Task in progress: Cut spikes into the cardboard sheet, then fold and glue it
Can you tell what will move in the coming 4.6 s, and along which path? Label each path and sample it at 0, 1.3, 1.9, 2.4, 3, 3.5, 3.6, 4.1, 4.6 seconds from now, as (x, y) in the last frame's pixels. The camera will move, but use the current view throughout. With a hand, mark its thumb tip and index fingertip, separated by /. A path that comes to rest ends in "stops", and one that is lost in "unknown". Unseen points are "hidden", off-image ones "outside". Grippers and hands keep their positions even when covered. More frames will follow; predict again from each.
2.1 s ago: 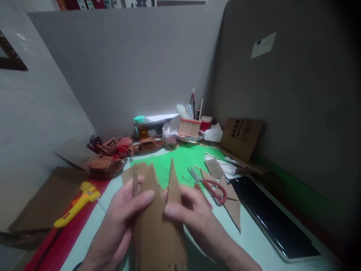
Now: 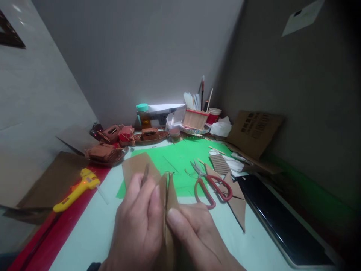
spiked brown cardboard piece: (168, 237) outside (163, 265) (164, 240) (170, 234) (190, 270) outside outside hidden
left hand: (152, 190)/(161, 196) outside outside (155, 257)/(154, 270) (163, 227)/(161, 197) (195, 243)/(191, 232) (192, 240)/(195, 219) (170, 223)/(170, 196) (166, 251)/(175, 191)
right hand: (167, 208)/(177, 247) outside outside (174, 252)/(176, 265) (205, 238)/(193, 246) (212, 219)/(211, 257) (208, 210)/(210, 252) (187, 214)/(209, 262) (182, 229)/outside

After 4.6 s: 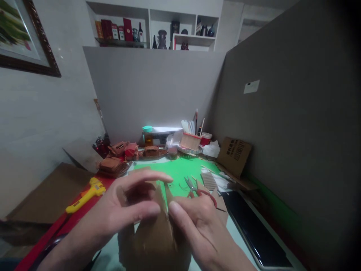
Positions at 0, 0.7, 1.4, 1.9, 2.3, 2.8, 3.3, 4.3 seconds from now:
spiked brown cardboard piece: (156, 239) (155, 235) (154, 207) (154, 213) (153, 212) (159, 203) (170, 200) (168, 208)
left hand: (162, 209)/(169, 183) (158, 188)/(157, 184) (149, 177)/(144, 176) (150, 183)/(146, 181) (152, 181)/(149, 183) (141, 166)/(125, 151) (163, 187)/(163, 170) (168, 198)/(164, 181)
right hand: (171, 203)/(186, 236) (159, 194)/(174, 221) (156, 220)/(162, 215) (158, 231)/(161, 201) (149, 233)/(157, 222) (164, 198)/(165, 194) (175, 185)/(171, 187) (173, 195)/(166, 197)

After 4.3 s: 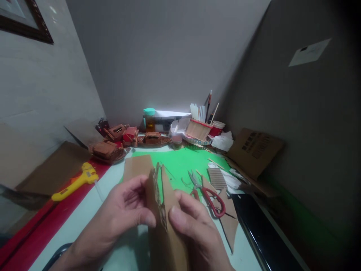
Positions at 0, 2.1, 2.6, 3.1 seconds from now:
spiked brown cardboard piece: (165, 230) outside hidden hidden
yellow hot glue gun: (78, 181) (78, 181) (79, 181) (68, 187)
left hand: (166, 213)/(163, 184) outside unknown
right hand: (173, 213)/(164, 207) (124, 191)/(129, 206) (66, 191)/(73, 186) (57, 195)/(66, 196)

